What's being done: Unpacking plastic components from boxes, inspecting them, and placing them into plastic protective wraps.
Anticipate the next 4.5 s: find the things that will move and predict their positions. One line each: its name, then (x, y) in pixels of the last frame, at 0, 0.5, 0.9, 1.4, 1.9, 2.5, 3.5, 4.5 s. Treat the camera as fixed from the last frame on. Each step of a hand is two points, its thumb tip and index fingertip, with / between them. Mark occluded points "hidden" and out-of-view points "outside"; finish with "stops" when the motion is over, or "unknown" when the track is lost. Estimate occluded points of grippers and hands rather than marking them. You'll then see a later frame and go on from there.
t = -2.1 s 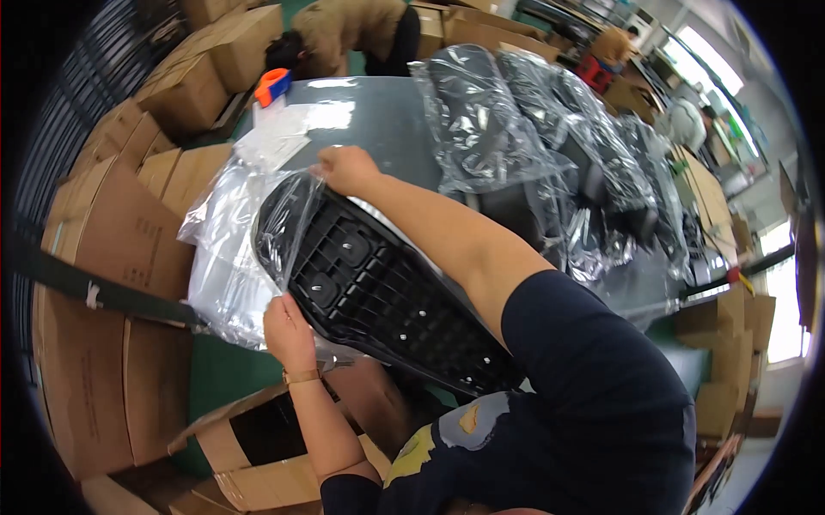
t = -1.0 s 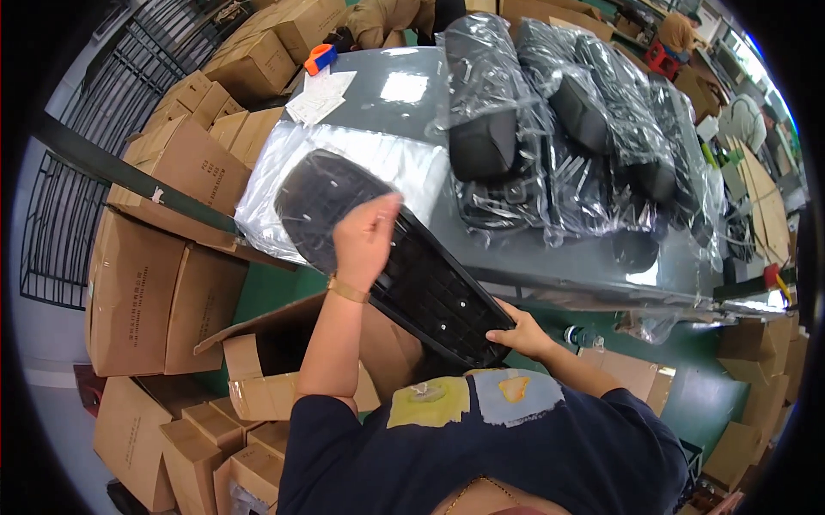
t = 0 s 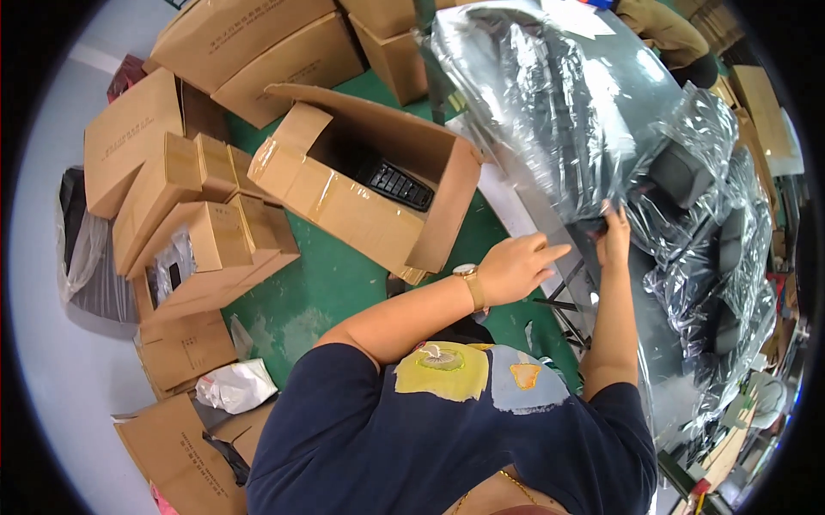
black seat with ribbed plastic base: (548, 109) (563, 78) stops
clear plastic bag: (539, 106) outside stops
black seat with ribbed plastic base: (391, 182) (391, 182) (388, 182) (376, 210) (373, 161) (465, 259) (415, 250) (590, 293)
clear plastic bag: hidden hidden hidden hidden hidden hidden (514, 122) (518, 105)
left hand: (550, 269)/(563, 253) (362, 251)/(361, 245) (379, 305)/(375, 289) (379, 296)/(378, 284) (394, 310)/(389, 298) (377, 224)/(391, 224) (329, 180)/(341, 171) (524, 149)/(520, 140)
right hand: (608, 208)/(611, 195) (426, 182)/(427, 178) (428, 188)/(430, 180) (413, 238)/(419, 234) (382, 149)/(383, 155) (566, 364)/(564, 330) (568, 371)/(611, 360) (599, 371)/(618, 341)

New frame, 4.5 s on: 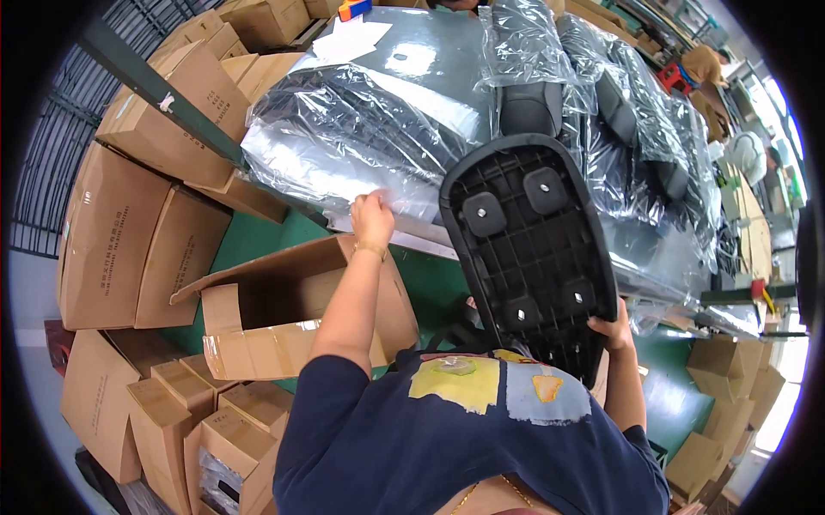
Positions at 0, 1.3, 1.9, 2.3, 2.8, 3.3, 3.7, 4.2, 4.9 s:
black seat with ribbed plastic base: (535, 264) (459, 163) (445, 167) (446, 169) (459, 172) (460, 163) (463, 181) (499, 175) (523, 160)
clear plastic bag: (355, 180) (322, 165) (279, 159) (234, 124) (159, 75) (243, 95) (333, 129) (441, 182) (447, 33)
left hand: (391, 201)/(382, 197) (367, 185)/(361, 182) (178, 167)/(185, 168) (105, 91)/(114, 88) unknown
right hand: (590, 326)/(587, 285) (554, 181)/(535, 181) (522, 169)/(510, 179) (516, 166)/(507, 178) (515, 167)/(502, 176) (548, 150)/(509, 167) (532, 187)/(495, 191) (559, 198)/(522, 187) (580, 179)/(558, 165)

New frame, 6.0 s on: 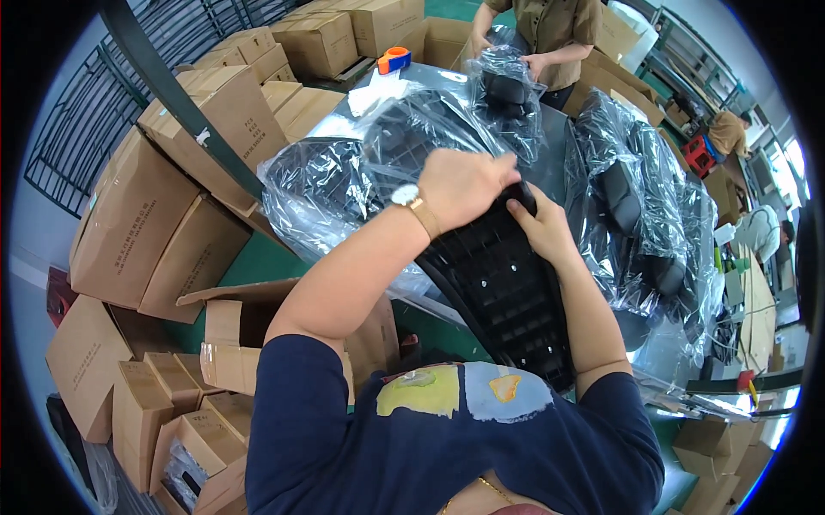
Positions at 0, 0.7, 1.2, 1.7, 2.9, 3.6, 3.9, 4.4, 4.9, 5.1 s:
black seat with ribbed plastic base: (342, 191) (342, 191) (342, 191) (342, 191) (342, 191) (353, 191) (368, 217) (504, 175) (534, 192) (536, 190)
clear plastic bag: (325, 191) (325, 191) (325, 191) (325, 191) (325, 191) (331, 186) (337, 204) (501, 158) (529, 186) (531, 190)
black seat with ribbed plastic base: (487, 257) (478, 264) (482, 275) (507, 270) (444, 124) (425, 232) (416, 235) (515, 197) (544, 180) (541, 178)
clear plastic bag: (425, 135) (461, 139) (439, 163) (493, 181) (436, 113) (417, 229) (404, 230) (515, 191) (542, 177) (538, 175)
left hand: (509, 178)/(509, 162) (413, 147)/(424, 141) (474, 195)/(474, 187) (550, 243)/(552, 237) (364, 102)/(373, 93) (368, 245)/(369, 241) (366, 231)/(380, 228) (473, 149)/(483, 154) (461, 265)/(467, 264) (409, 349)/(414, 351)
right hand: (516, 201)/(524, 179) (515, 201)/(514, 204) (543, 365)/(517, 338) (544, 343)/(552, 288) (570, 204)/(597, 152) (540, 233)/(533, 231) (528, 272)/(525, 247) (565, 292)/(563, 280) (588, 263)/(572, 256) (569, 280)/(555, 281)

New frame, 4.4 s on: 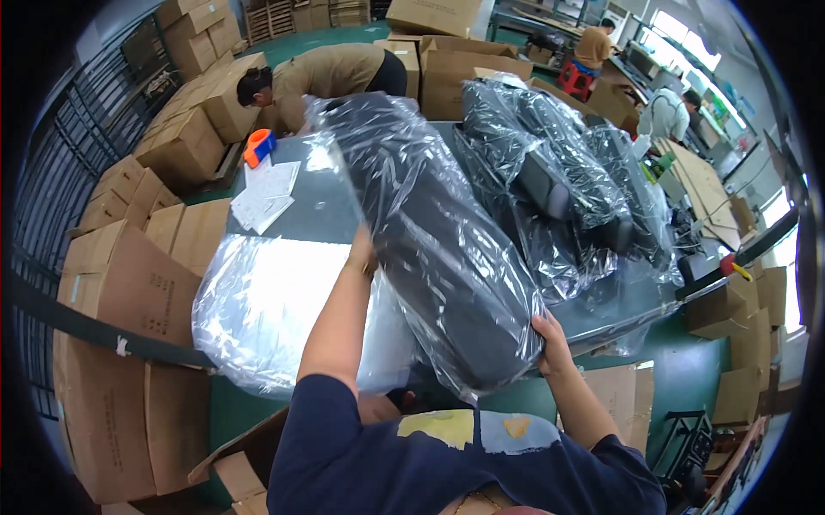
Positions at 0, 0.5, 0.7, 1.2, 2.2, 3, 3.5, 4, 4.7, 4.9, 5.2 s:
black seat with ribbed plastic base: (419, 232) (455, 231) (455, 227) hidden hidden hidden hidden hidden hidden hidden hidden
clear plastic bag: (406, 212) (447, 228) (450, 229) hidden hidden hidden hidden hidden hidden hidden hidden
black seat with ribbed plastic base: (438, 245) (459, 214) (456, 213) hidden hidden hidden hidden hidden hidden hidden hidden
clear plastic bag: (436, 238) (455, 211) (451, 212) hidden hidden hidden hidden hidden hidden hidden hidden
long brown cardboard box: (255, 457) (255, 457) (255, 457) (343, 502) outside outside (673, 477) (653, 468) (652, 436) (657, 413) (659, 392)
yellow utility knife: hidden hidden hidden hidden hidden hidden hidden (744, 274) (744, 274) (745, 265) (771, 289)
left hand: (374, 217)/(385, 214) (422, 338)/(426, 331) (419, 427)/(422, 424) (390, 458)/(360, 462) outside outside (526, 507)/(525, 504) (469, 500)/(470, 501) (713, 284)/(715, 263) (732, 255)/(735, 242) (758, 271)/(764, 261)
right hand: (534, 315)/(525, 301) (540, 271)/(519, 270) (529, 295)/(514, 297) (535, 454)/(531, 446) outside (656, 492)/(656, 487) (693, 491)/(696, 480) (590, 491)/(588, 480) (619, 432)/(629, 430) (624, 416)/(629, 415) (621, 429)/(625, 429)

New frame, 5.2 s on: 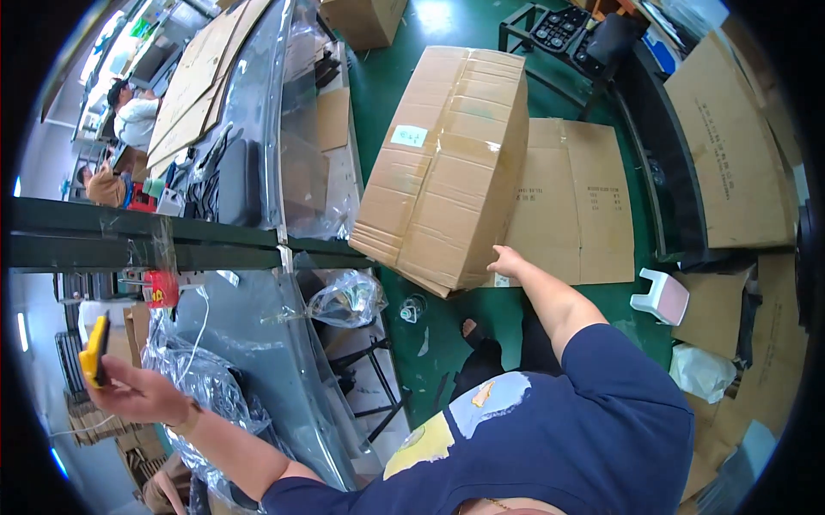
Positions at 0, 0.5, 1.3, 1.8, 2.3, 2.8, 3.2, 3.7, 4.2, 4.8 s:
long brown cardboard box: (445, 167) (473, 192) (473, 192) (473, 192) (473, 192) (473, 192) (467, 223) (469, 223) (457, 215) (477, 199)
yellow utility knife: (95, 350) (474, 274) (446, 310) (439, 307) (446, 314) (441, 324) (439, 318) (444, 310) (525, 315) (460, 281)
left hand: (112, 353)/(94, 359) (477, 295)/(476, 275) (437, 298)/(440, 298) (434, 306)/(437, 300) (402, 323)/(406, 321) (388, 264)/(384, 266) (399, 260)/(401, 267) (406, 259)/(405, 268) (390, 266)/(397, 268) (418, 267)/(416, 275)
right hand: (486, 271)/(491, 246) (473, 267)/(462, 290) (460, 328)/(465, 324) (455, 324)/(453, 315) (457, 313)/(455, 325) (447, 319)/(446, 329) (440, 335)/(435, 333) (439, 324)/(442, 331) (516, 328)/(519, 326) (475, 279)/(463, 270)

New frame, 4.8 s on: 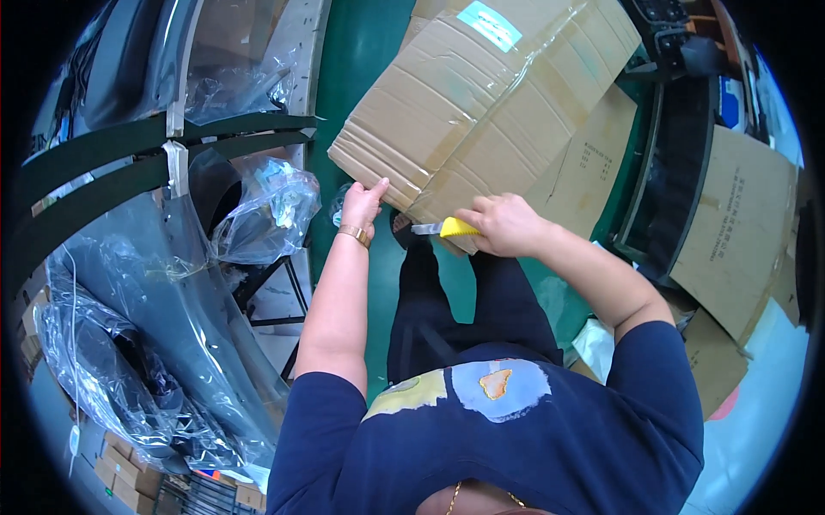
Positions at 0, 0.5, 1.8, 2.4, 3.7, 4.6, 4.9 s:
long brown cardboard box: (490, 109) (511, 57) (511, 71) (507, 72) (559, 43) (557, 37) (551, 69)
yellow utility knife: (451, 228) (498, 95) outside (605, 0) hidden (677, 70) (591, 95)
left hand: (388, 178)/(379, 185) (366, 188)/(356, 184) (328, 213)/(334, 237) (329, 212)/(339, 239) (506, 137)/(485, 141) (512, 194)/(499, 184) (526, 190)/(510, 194)
right hand: (475, 236)/(462, 216) (510, 102)/(511, 90) outside/(615, 6) (610, 8)/(617, 15) (595, 60)/(584, 43) (680, 78)/(682, 74) (616, 93)/(605, 85)

